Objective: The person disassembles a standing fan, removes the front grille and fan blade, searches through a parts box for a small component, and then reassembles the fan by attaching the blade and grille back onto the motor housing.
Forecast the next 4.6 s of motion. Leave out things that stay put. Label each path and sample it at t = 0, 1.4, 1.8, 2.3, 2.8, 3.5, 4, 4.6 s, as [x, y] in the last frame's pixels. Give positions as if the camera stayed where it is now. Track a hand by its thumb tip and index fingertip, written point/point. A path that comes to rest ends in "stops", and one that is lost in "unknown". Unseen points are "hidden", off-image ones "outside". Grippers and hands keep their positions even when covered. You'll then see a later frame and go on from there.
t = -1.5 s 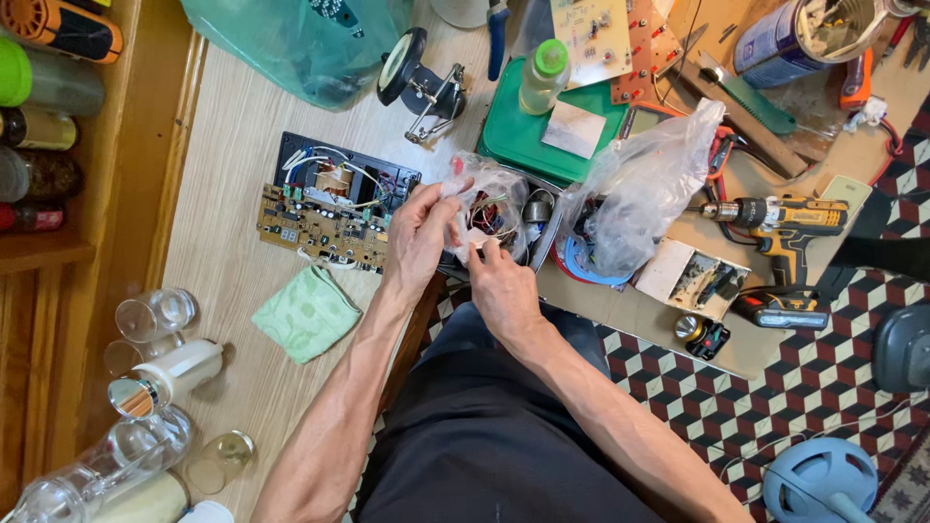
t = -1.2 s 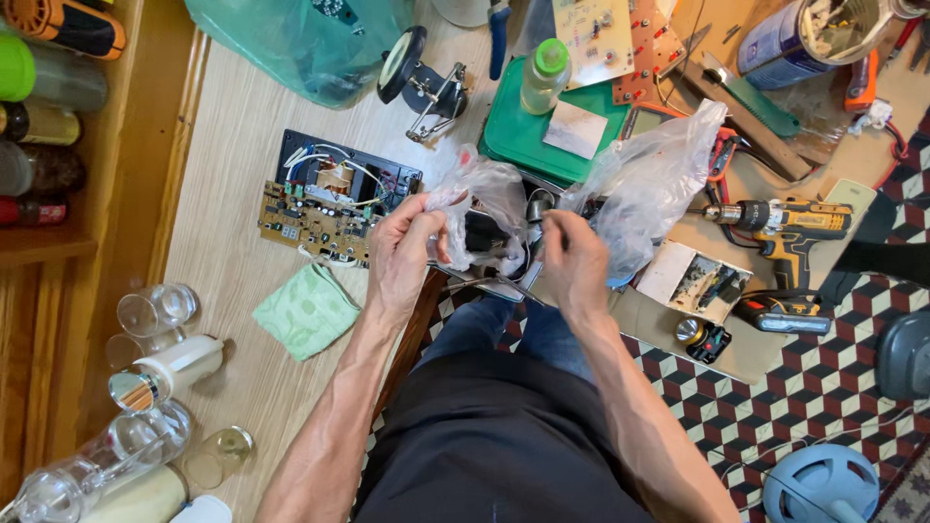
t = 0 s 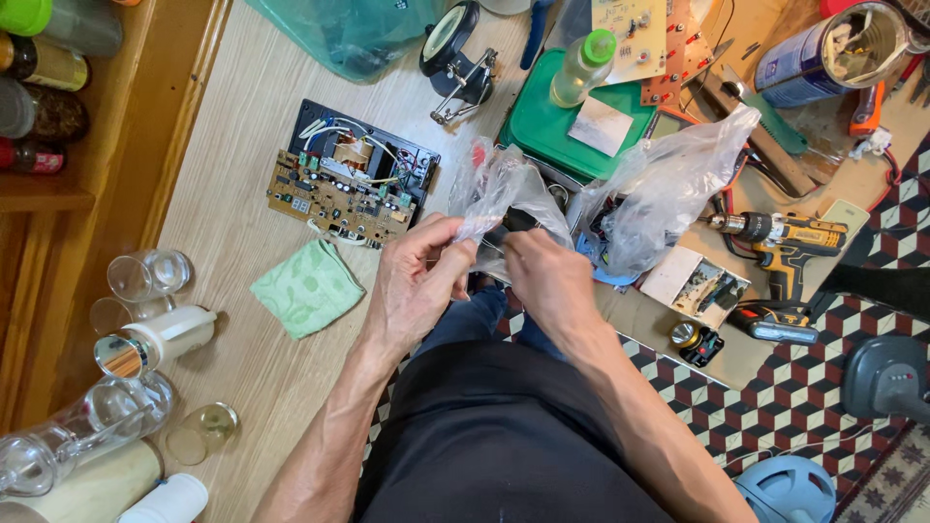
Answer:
clear plastic bag of parts: [501, 203] [481, 173] [549, 189] [681, 261] [703, 245] [720, 219] [711, 215] [675, 220]
round black blade cap: [519, 221] [554, 224] [603, 252] [677, 315] [687, 315] [678, 313] [674, 315] [660, 315]
left hand: [468, 247]/[490, 228] [513, 252]/[496, 174] [542, 215]/[541, 206] [441, 153]/[452, 164] [430, 295]/[426, 294] [481, 225]/[482, 228] [489, 227]/[494, 224] [503, 230]/[507, 228]
right hand: [508, 253]/[507, 243] [539, 189]/[532, 196] [563, 256]/[602, 177] [695, 256]/[725, 227] [723, 257]/[724, 244] [710, 255]/[715, 238] [702, 259]/[719, 239] [686, 257]/[695, 242]

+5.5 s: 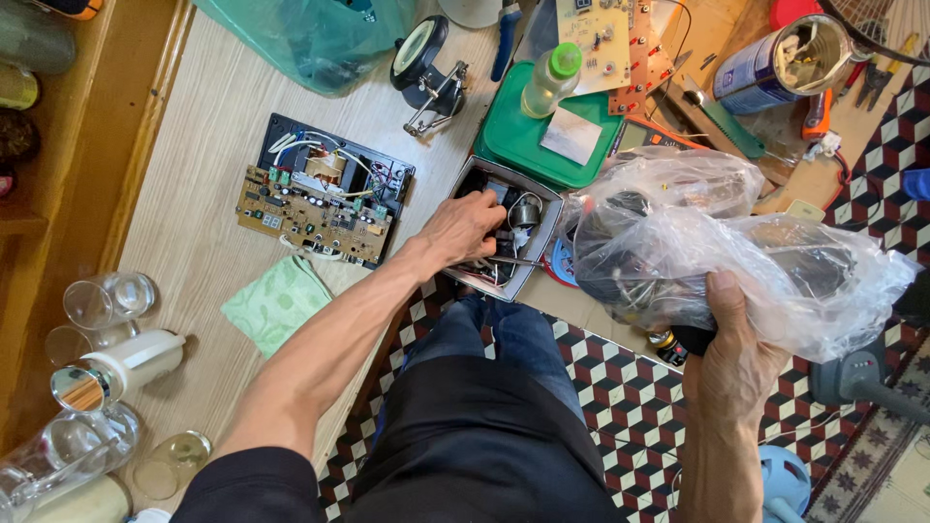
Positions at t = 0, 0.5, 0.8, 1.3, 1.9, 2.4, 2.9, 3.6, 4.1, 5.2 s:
clear plastic bag of parts: [734, 273] [720, 244] [671, 223] [454, 228] [532, 228] [532, 228] [532, 228] [532, 228] [532, 228] hidden
black plastic locking ring nut: hidden [506, 223] [444, 209] [354, 246] outside outside outside outside outside outside
round black blade cap: [693, 338] [676, 328] [627, 308] [680, 468] outside outside outside outside outside outside
left hand: [487, 239]/[489, 224] [494, 219]/[491, 210] [425, 214]/[429, 207] [329, 245]/[341, 231] outside outside outside outside outside outside
right hand: [724, 280]/[732, 259] [706, 267]/[724, 235] [643, 241]/[678, 202] [442, 250]/[454, 233] outside outside outside outside outside outside

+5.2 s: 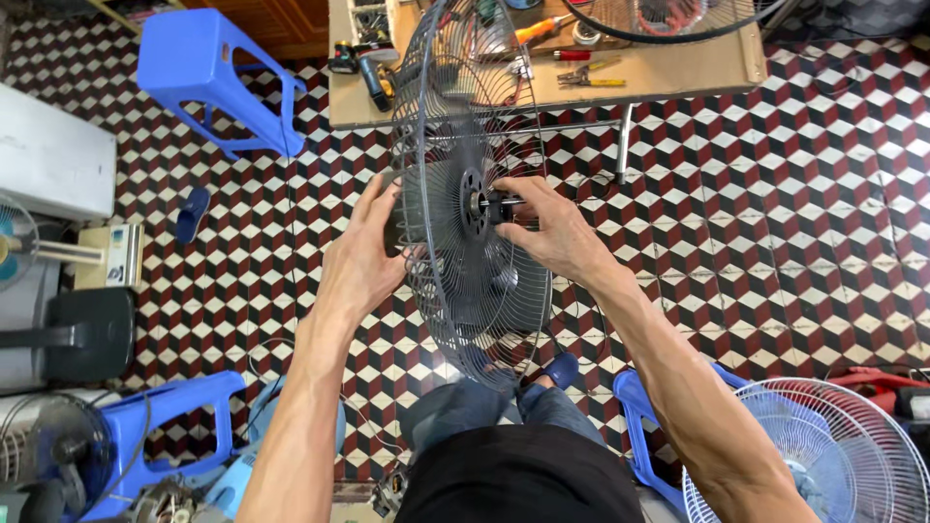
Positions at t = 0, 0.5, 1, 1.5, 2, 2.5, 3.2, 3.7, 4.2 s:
round black blade cap: [392, 235] [412, 226] [417, 233] [426, 231] [422, 237] hidden hidden hidden hidden
left hand: [423, 243]/[397, 176] [439, 245]/[420, 176] [440, 245]/[429, 183] [440, 251]/[433, 181] [457, 255]/[433, 184] [446, 256]/[431, 176] [454, 257]/[438, 175] [454, 252]/[434, 173] [454, 248]/[435, 173]
right hand: [503, 231]/[498, 182] [495, 225]/[489, 175] [499, 183]/[504, 203] [496, 228]/[503, 168] [495, 230]/[498, 186] [492, 195]/[505, 195] [496, 235]/[499, 193] [517, 178]/[509, 168] [507, 227]/[516, 175]

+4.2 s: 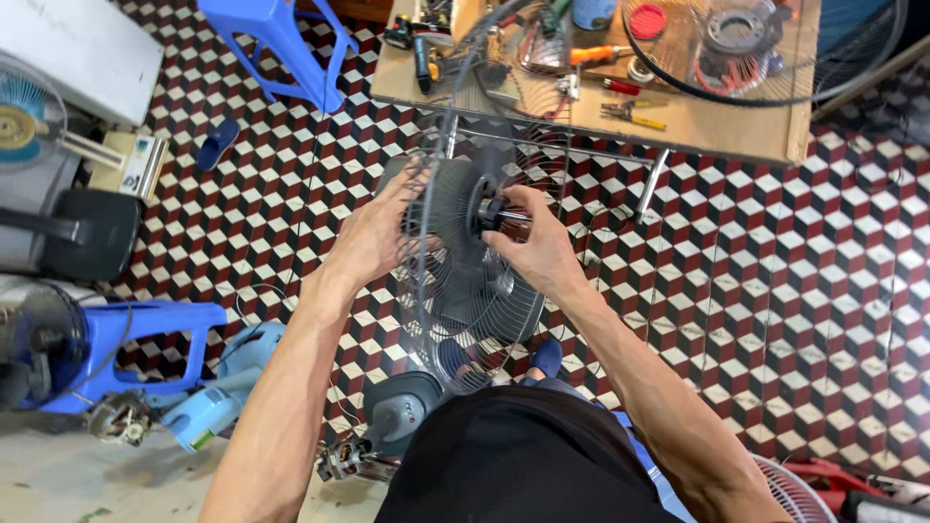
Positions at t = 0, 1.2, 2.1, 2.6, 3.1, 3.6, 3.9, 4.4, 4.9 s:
left hand: [433, 247]/[429, 170] [408, 204]/[409, 159] [432, 250]/[432, 176] [427, 248]/[439, 166] [448, 245]/[444, 162] stops
right hand: [488, 237]/[509, 189] [475, 229]/[491, 181] [505, 181]/[501, 239] [530, 174]/[515, 245] [502, 196]/[510, 188] [528, 181]/[526, 186] [531, 175]/[527, 170] [493, 237]/[508, 176] [501, 236]/[513, 175]

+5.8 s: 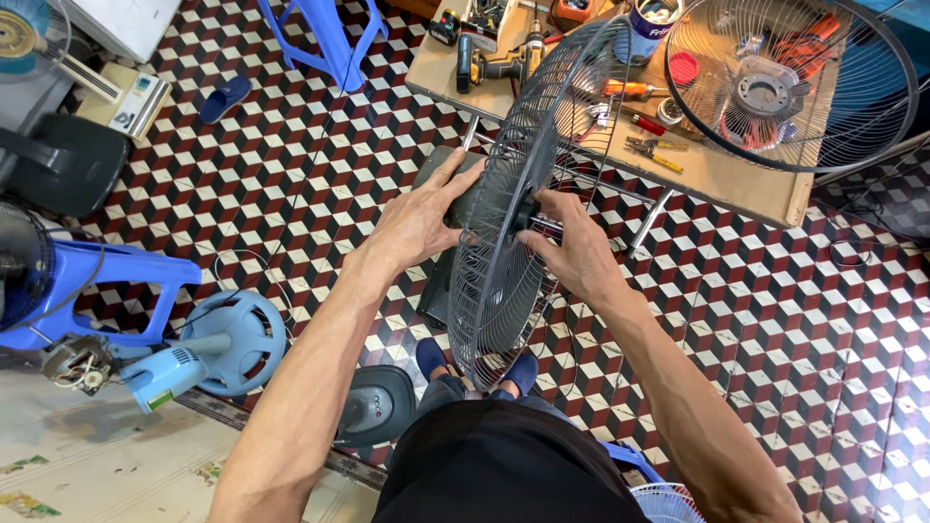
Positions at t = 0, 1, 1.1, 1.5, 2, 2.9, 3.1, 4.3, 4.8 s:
left hand: [478, 249]/[480, 165] [466, 238]/[478, 161] [467, 236]/[481, 163] [474, 241]/[483, 164] [471, 238]/[477, 161] [478, 234]/[484, 171] [477, 219]/[481, 173] [473, 260]/[459, 183] [485, 262]/[482, 172]
right hand: [523, 229]/[541, 197] [540, 194]/[546, 193] [523, 233]/[546, 187] [524, 224]/[545, 194] [522, 242]/[539, 184] [541, 195]/[534, 220] [528, 250]/[537, 194] [514, 229]/[524, 238] [522, 260]/[533, 199]

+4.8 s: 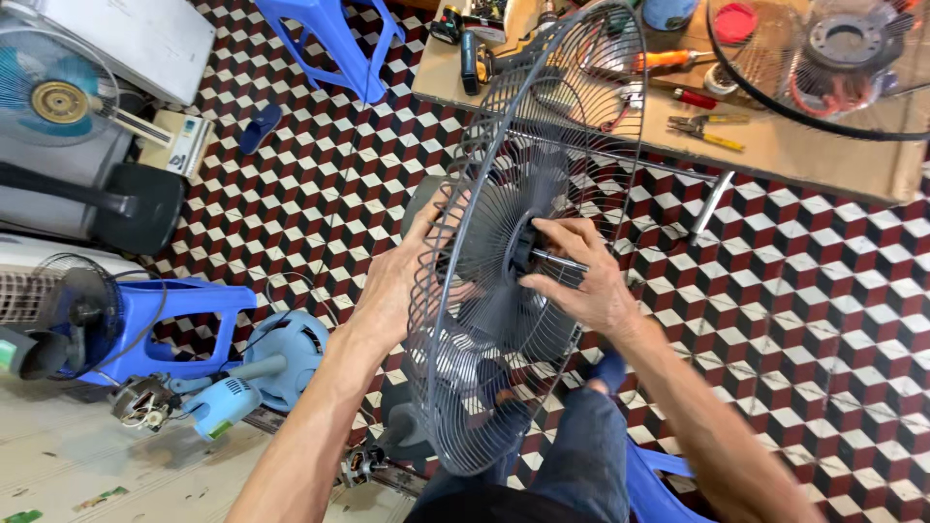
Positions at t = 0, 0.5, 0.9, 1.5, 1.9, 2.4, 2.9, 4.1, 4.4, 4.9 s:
black plastic locking ring nut: [525, 248] [526, 261] [520, 259] [523, 255] [530, 249] [541, 250] [536, 256] [548, 247] stops
left hand: [478, 292]/[472, 200] [469, 306]/[454, 235] [465, 300]/[452, 231] [473, 295]/[470, 221] [479, 289]/[455, 216] [489, 291]/[471, 212] [483, 290]/[471, 213] [498, 282]/[484, 207] [499, 285]/[486, 222] [496, 286]/[483, 213]
right hand: [523, 286]/[534, 222] [529, 291]/[540, 230] [510, 279]/[534, 253] [523, 249]/[530, 262] [529, 287]/[539, 221] [551, 277]/[551, 222] [537, 295]/[553, 230] [538, 256]/[569, 225] [543, 249]/[568, 231] [541, 239]/[556, 232]

